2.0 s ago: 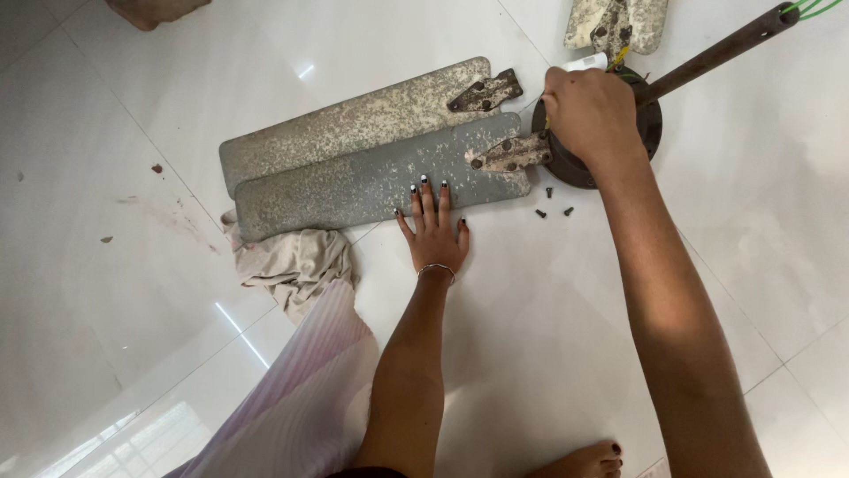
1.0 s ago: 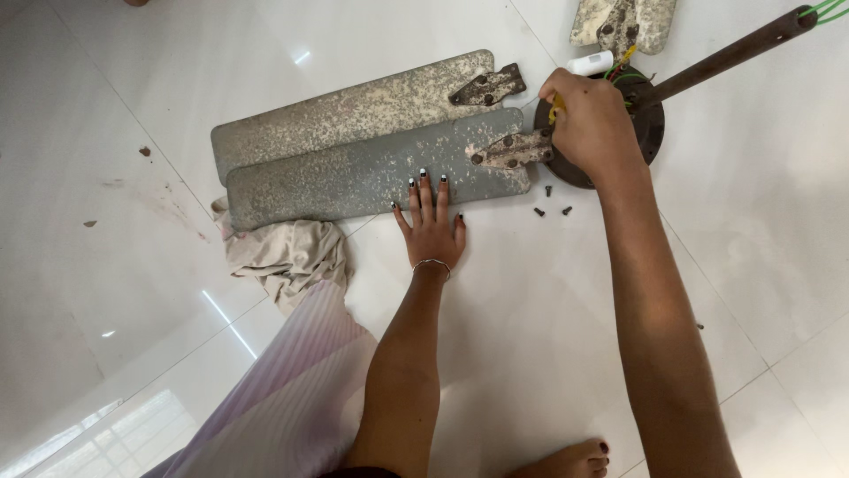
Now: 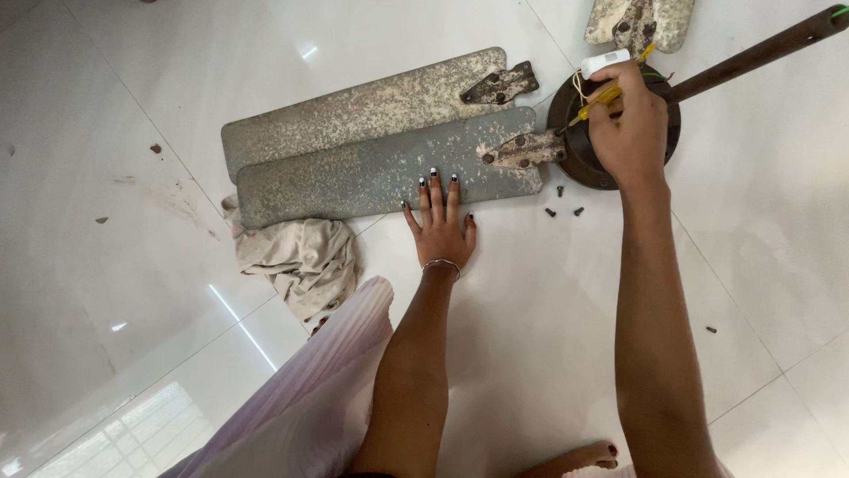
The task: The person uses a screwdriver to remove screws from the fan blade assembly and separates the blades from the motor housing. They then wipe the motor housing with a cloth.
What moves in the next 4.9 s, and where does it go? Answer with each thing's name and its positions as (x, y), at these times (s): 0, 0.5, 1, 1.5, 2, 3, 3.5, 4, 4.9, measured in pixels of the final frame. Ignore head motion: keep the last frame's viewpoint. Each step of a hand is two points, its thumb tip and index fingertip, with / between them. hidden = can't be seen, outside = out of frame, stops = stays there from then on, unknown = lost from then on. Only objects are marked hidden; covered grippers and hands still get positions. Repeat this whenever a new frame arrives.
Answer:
yellow-handled screwdriver: (594, 104) (584, 108) (604, 123) (580, 110) (545, 148) (571, 132) (590, 129) (582, 135) (586, 134)
right hand: (599, 102)/(599, 78) (582, 103)/(582, 80) (618, 114)/(623, 106) (591, 89)/(606, 68) (541, 156)/(542, 148) (566, 143)/(574, 130) (570, 137)/(564, 120) (562, 143)/(565, 130) (576, 138)/(564, 121)

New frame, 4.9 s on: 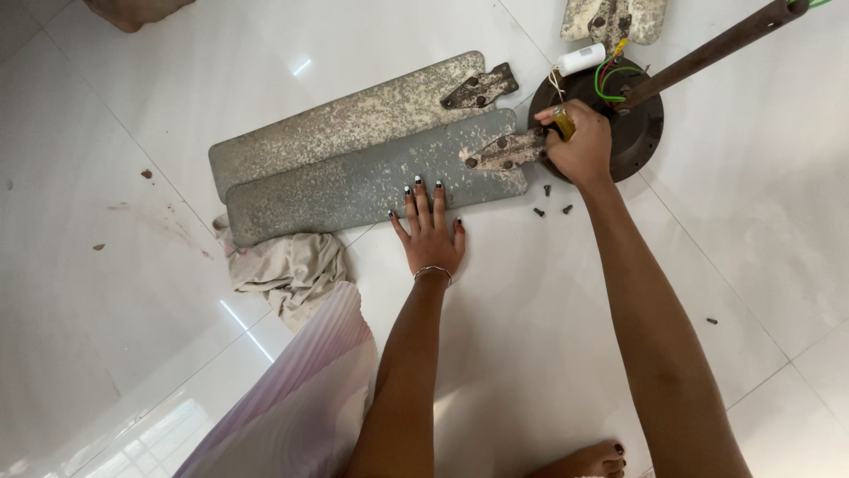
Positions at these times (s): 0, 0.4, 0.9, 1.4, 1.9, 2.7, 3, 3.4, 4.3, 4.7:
yellow-handled screwdriver: (562, 125) (562, 113) (560, 117) (567, 113) (564, 118) (560, 122) (571, 110) (553, 180) (534, 186) (503, 153)
grey fan blade: (378, 178) (378, 178) (378, 178) (378, 178) (378, 178) (378, 178) (378, 178) (378, 178) (372, 165) (357, 146)
right hand: (553, 129)/(539, 113) (549, 130)/(539, 107) (551, 134)/(535, 115) (552, 124)/(534, 107) (548, 137)/(538, 117) (540, 135)/(535, 115) (547, 117)/(544, 102) (540, 184)/(533, 169) (521, 166)/(522, 155) (496, 125)/(497, 114)

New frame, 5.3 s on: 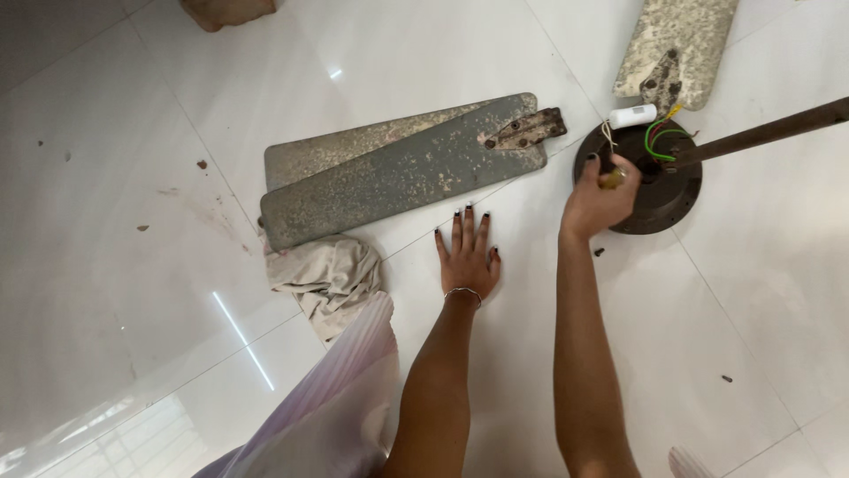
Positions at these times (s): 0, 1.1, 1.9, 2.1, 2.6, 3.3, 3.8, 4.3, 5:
yellow-handled screwdriver: (610, 179) (699, 205) (692, 177) (691, 190) (675, 280) (715, 243) (546, 224) (531, 198) (535, 210)
cream speckled fan blade: (679, 46) (624, 63) (558, 36) (558, 56) (558, 56) (558, 56) (558, 56) (563, 81) (532, 88)
dark fan motor housing with downrod: (638, 174) (661, 173) (662, 171) (662, 174) (659, 175) (659, 175) (659, 175) (659, 175) (652, 183)
white capacitor with wires: (633, 117) (619, 136) (612, 149) (607, 149) (624, 228) (746, 209) (739, 194) stops
right hand: (593, 160)/(613, 158) (680, 200)/(694, 183) (670, 162)/(694, 166) (675, 187)/(678, 193) (686, 217)/(677, 230) (698, 227)/(717, 229) (562, 175)/(555, 173) (564, 154)/(556, 154) (559, 165)/(555, 171)

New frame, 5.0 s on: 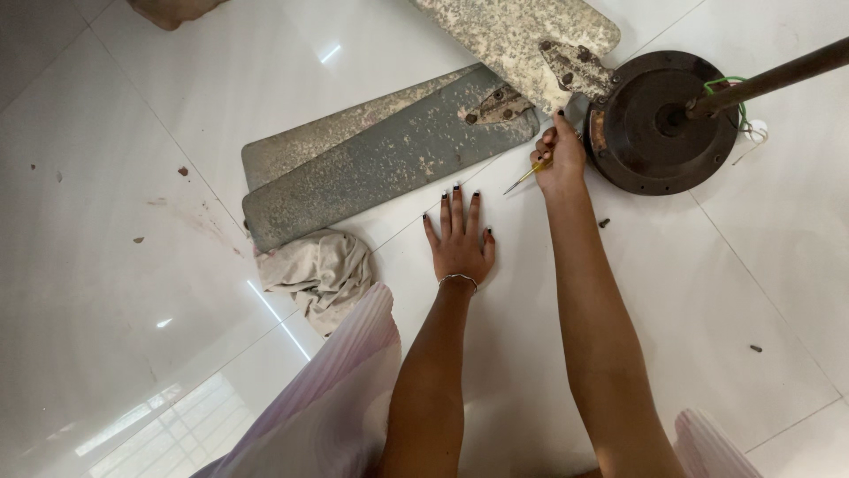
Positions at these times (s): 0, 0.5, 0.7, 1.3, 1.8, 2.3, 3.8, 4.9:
yellow-handled screwdriver: (535, 169) (543, 218) (560, 236) (559, 258) (618, 240) (665, 200) (657, 142) (629, 164)
cream speckled fan blade: (511, 33) (418, 99) (414, 171) (433, 187) (439, 176) stops
dark fan motor housing with downrod: (661, 122) (655, 129) (651, 126) (658, 150) (684, 151) stops
left hand: (485, 234)/(474, 195) (487, 234)/(472, 196) (486, 240)/(470, 205) (492, 239)/(470, 205) (496, 236)/(473, 201) stops
right hand: (556, 116)/(552, 122) (556, 163)/(550, 163) (566, 188)/(559, 183) (564, 211)/(552, 209) (640, 214)/(610, 232) (663, 199)/(657, 191) (640, 147)/(663, 116) (646, 157)/(641, 164)

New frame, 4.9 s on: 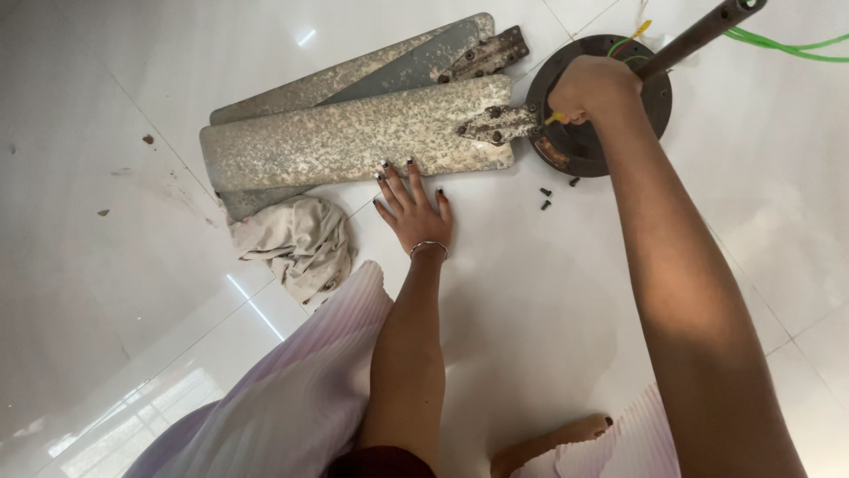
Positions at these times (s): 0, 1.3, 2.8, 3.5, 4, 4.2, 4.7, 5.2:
yellow-handled screwdriver: (557, 118) hidden (549, 134) (539, 141) (551, 140) (552, 136) (557, 128) (555, 129)
right hand: (572, 110)/(570, 117) (575, 93)/(588, 66) (541, 134)/(537, 125) (541, 142)/(533, 134) (546, 142)/(538, 130) (541, 138)/(542, 127) (542, 129)/(539, 112) (541, 132)/(545, 113)

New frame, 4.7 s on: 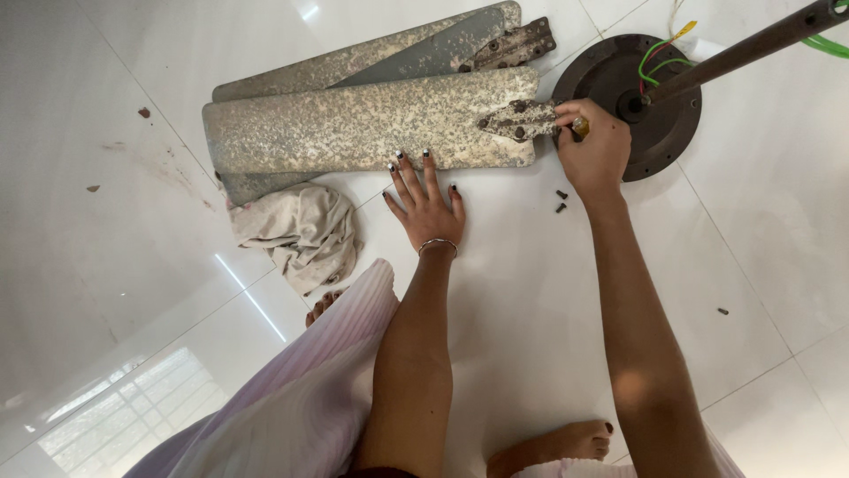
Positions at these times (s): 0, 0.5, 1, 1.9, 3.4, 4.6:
yellow-handled screwdriver: (578, 127) (576, 128) (575, 133) (581, 138) (566, 136) (562, 136)
right hand: (563, 127)/(562, 109) (561, 130)/(568, 111) (567, 134)/(559, 112) (566, 138)/(568, 121) (558, 135)/(564, 125) (558, 138)/(557, 131)

